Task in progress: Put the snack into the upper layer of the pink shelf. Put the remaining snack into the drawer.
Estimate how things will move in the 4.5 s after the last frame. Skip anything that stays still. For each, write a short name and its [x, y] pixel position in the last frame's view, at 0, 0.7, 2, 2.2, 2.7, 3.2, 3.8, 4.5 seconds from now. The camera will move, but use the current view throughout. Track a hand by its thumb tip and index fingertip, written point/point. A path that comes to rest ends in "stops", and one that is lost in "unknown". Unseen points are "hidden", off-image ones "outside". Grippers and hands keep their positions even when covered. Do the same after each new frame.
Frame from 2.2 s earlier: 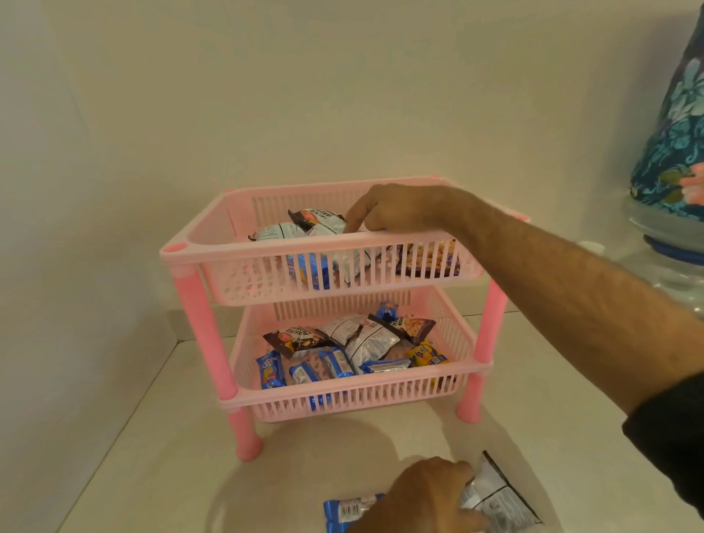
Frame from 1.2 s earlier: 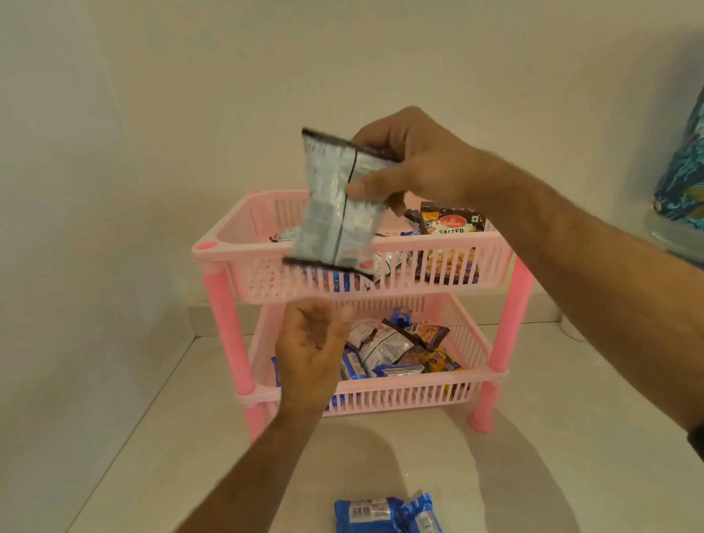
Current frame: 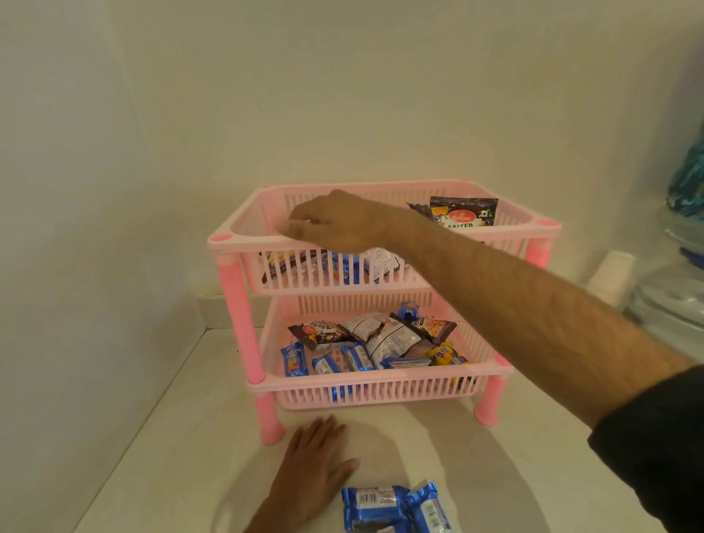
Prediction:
blue biscuit packet: [429, 511] [418, 529] outside outside outside outside outside outside
blue biscuit packet: [375, 504] [379, 528] outside outside outside outside outside outside
blue biscuit packet: [385, 529] outside [439, 523] outside outside outside outside outside
left hand: [356, 458]/[345, 420] [394, 522]/[394, 474] outside/[442, 487] outside/[508, 501] outside outside outside outside
right hand: [285, 233]/[294, 235] [399, 515]/[395, 476] outside/[484, 532] outside outside outside outside outside

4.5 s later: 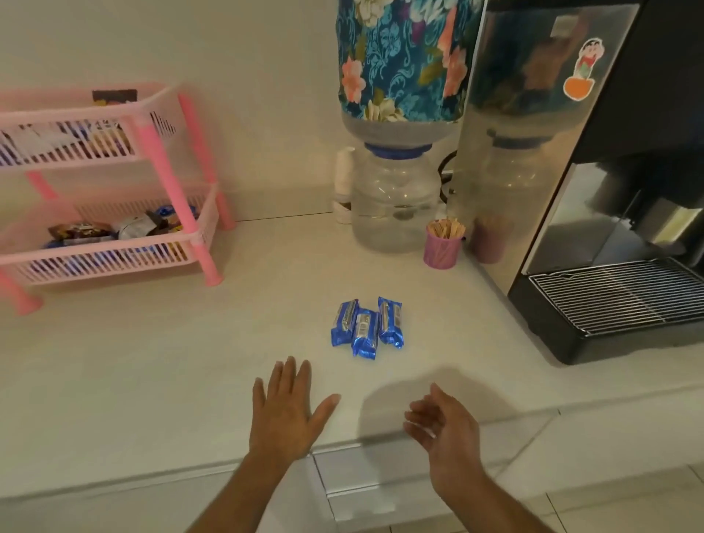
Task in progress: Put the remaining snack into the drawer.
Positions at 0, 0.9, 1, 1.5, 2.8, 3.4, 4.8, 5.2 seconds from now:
blue biscuit packet: [391, 322] [391, 322] [391, 322] [391, 322] [402, 316] [425, 405] [425, 467] hidden
blue biscuit packet: [365, 333] [365, 333] [365, 333] [365, 333] [365, 333] [365, 333] [421, 421] [417, 479]
white drawer: [424, 456] [439, 469] [446, 464] [465, 510] stops
left hand: [332, 393]/[304, 361] [328, 407]/[303, 367] [329, 407]/[303, 367] [329, 408]/[302, 367] [403, 333]/[382, 319] [422, 406]/[408, 363] [405, 425]/[406, 400] [400, 425]/[386, 378]
right hand: [427, 390]/[423, 402] [398, 439]/[391, 443] [397, 468]/[394, 478] outside [441, 394]/[445, 402] [434, 417]/[426, 398] [430, 445]/[413, 438] [425, 503]/[417, 459]

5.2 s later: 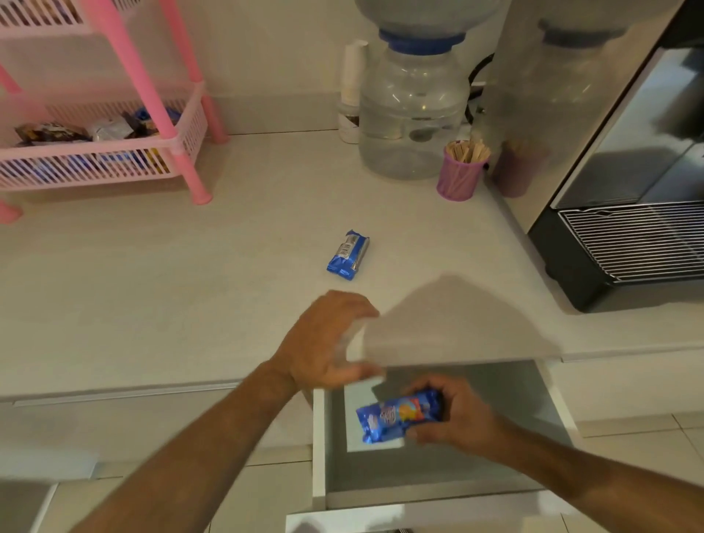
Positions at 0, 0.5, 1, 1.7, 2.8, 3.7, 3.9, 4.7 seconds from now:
blue biscuit packet: [400, 414] [386, 425] [388, 418] [378, 435] [387, 425] [378, 433] [378, 433] hidden
blue biscuit packet: [349, 254] [349, 251] [358, 291] [402, 404] [407, 420] [424, 414] [424, 414] hidden
white drawer: [442, 445] [442, 445] [442, 445] [442, 445] [442, 445] [451, 444] [445, 438] [436, 391]
left hand: [386, 362]/[377, 312] [356, 264]/[327, 243] [361, 309]/[353, 281] [369, 352]/[362, 318] [354, 313]/[325, 272] stops
right hand: [407, 436]/[403, 395] [402, 428]/[396, 410] [390, 419]/[397, 406] [401, 428]/[408, 397] [427, 453]/[405, 430] [369, 479]/[376, 453] [353, 504]/[367, 416] [348, 402]/[367, 350]

